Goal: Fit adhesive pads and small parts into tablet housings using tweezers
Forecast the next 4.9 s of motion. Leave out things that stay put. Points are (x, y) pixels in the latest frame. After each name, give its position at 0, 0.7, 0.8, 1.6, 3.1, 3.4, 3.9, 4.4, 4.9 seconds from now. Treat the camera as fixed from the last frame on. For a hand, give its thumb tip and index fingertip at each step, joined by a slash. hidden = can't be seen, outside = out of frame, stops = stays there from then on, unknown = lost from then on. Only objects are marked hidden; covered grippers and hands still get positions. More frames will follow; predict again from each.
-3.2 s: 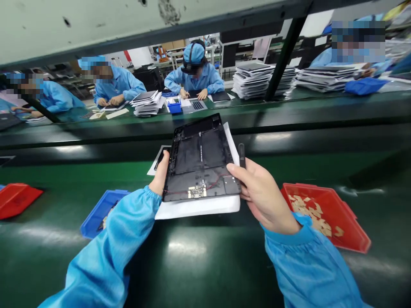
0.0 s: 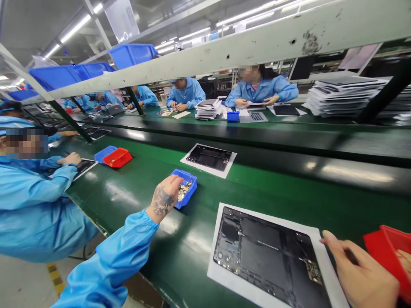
black tweezers: hidden (299, 272) (297, 274) (286, 276) (286, 278) (284, 280) (282, 280) (278, 280) (278, 279)
small adhesive flex part with wire: hidden (271, 267) (269, 268) (258, 263) (258, 262) (261, 268) (260, 267) (259, 272) (258, 272)
beige backing paper: hidden (272, 267) (270, 270) (258, 265) (258, 262) hidden hidden hidden (258, 273)
left hand: (180, 184)/(185, 184) (254, 264)/(276, 264) (254, 267)/(272, 262) (253, 258)/(254, 261) (259, 265)/(256, 264) (261, 270)/(258, 273) (261, 270)/(257, 276) (258, 273)/(255, 281) (256, 274)/(257, 283)

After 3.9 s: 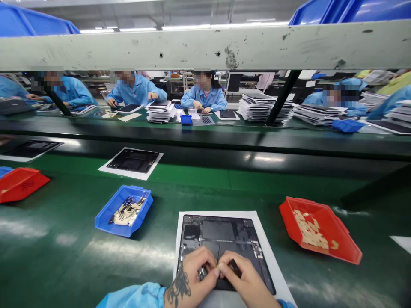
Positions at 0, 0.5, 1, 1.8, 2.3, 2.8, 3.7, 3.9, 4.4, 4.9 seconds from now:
black tweezers: (235, 269) (232, 272) (232, 271) (230, 275) (231, 272) (246, 275) (372, 258) (370, 260) (350, 257) (346, 259)
small adhesive flex part with wire: (218, 266) (217, 272) (216, 272) (215, 278) (216, 279) (225, 272) (323, 227) (330, 236) (321, 240) (319, 239)
left hand: (218, 269)/(215, 277) (216, 274)/(214, 284) (214, 276)/(216, 285) (213, 277)/(216, 289) (213, 277)/(216, 289) (218, 269)/(215, 286) (313, 220)/(318, 223) (326, 225)/(325, 237) (326, 237)/(321, 242) (322, 236)/(319, 242)
right hand: (218, 262)/(222, 278) (216, 266)/(221, 281) (216, 266)/(222, 282) (215, 268)/(221, 285) (216, 267)/(221, 283) (231, 267)/(237, 282) (351, 240)/(342, 246) (346, 242)/(337, 250) (329, 242)/(321, 244) (324, 243)/(318, 252)

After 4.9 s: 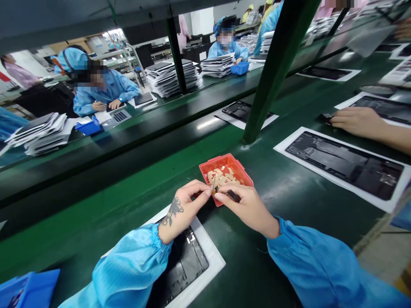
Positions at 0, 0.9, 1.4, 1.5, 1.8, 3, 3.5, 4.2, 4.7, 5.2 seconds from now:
black tweezers: (233, 196) (229, 202) (232, 195) (235, 187) (236, 182) hidden hidden (132, 212) (128, 215) (128, 214)
small adhesive flex part with wire: (213, 192) (214, 198) (204, 196) (197, 196) (186, 202) (99, 284) (99, 284) (129, 232) (123, 237) (120, 236)
beige backing paper: hidden (216, 200) (220, 194) (224, 184) hidden hidden hidden hidden hidden hidden
left hand: (212, 190)/(215, 194) (212, 196)/(215, 202) (200, 192)/(204, 197) (195, 193)/(198, 193) (183, 200)/(186, 196) (94, 281)/(106, 257) (93, 280)/(107, 259) (114, 252)/(121, 243) (121, 246)/(123, 246) (113, 248)/(120, 243)
right hand: (216, 194)/(218, 202) (224, 201)/(219, 207) (223, 193)/(226, 204) (226, 184)/(228, 194) (228, 181)/(229, 184) unknown

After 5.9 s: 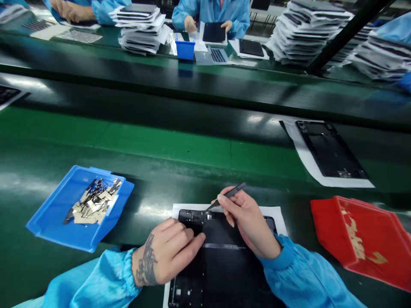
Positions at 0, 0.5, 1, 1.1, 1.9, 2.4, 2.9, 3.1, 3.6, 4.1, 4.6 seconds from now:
black tweezers: (226, 197) (221, 200) (220, 199) (220, 200) (221, 199) (219, 201) (218, 202) (217, 202) (223, 199) (226, 207) (225, 206)
left hand: (192, 242)/(204, 236) (195, 240)/(199, 237) (195, 238)/(197, 235) (195, 237)/(197, 235) (192, 234)/(194, 236) (190, 231)/(196, 217) (192, 230)/(198, 215) (193, 230)/(198, 216) (192, 229)/(198, 216) (194, 232)/(196, 215) (197, 235)/(196, 215)
right hand: (218, 195)/(220, 197) (210, 202)/(212, 201) (209, 202)/(211, 201) (209, 202)/(211, 201) (208, 203)/(210, 202) (208, 204)/(210, 203) (207, 203)/(210, 205) (208, 204)/(211, 206) (214, 200)/(215, 201) (216, 210)/(216, 209) (214, 206)/(217, 204)

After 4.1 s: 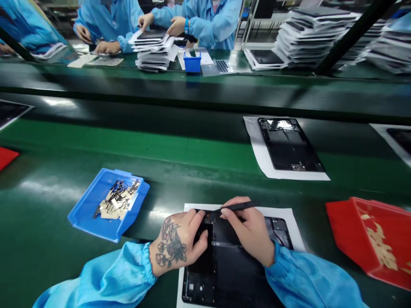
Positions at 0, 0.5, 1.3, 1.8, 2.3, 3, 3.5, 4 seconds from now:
black tweezers: (234, 207) (233, 206) (232, 214) (231, 217) (240, 220) (235, 213) (229, 223) (238, 206)
left hand: (204, 231)/(206, 215) (207, 234)/(206, 215) (208, 233)/(206, 214) (208, 233)/(211, 214) (210, 235)/(214, 213) (207, 234)/(215, 218) (207, 232)/(213, 221) (204, 224)/(209, 213)
right hand: (225, 209)/(225, 209) (222, 206)/(225, 204) (222, 213)/(221, 212) (222, 215)/(220, 214) (225, 215)/(226, 213) (222, 211)/(223, 209) (215, 222)/(214, 222) (224, 204)/(226, 204)

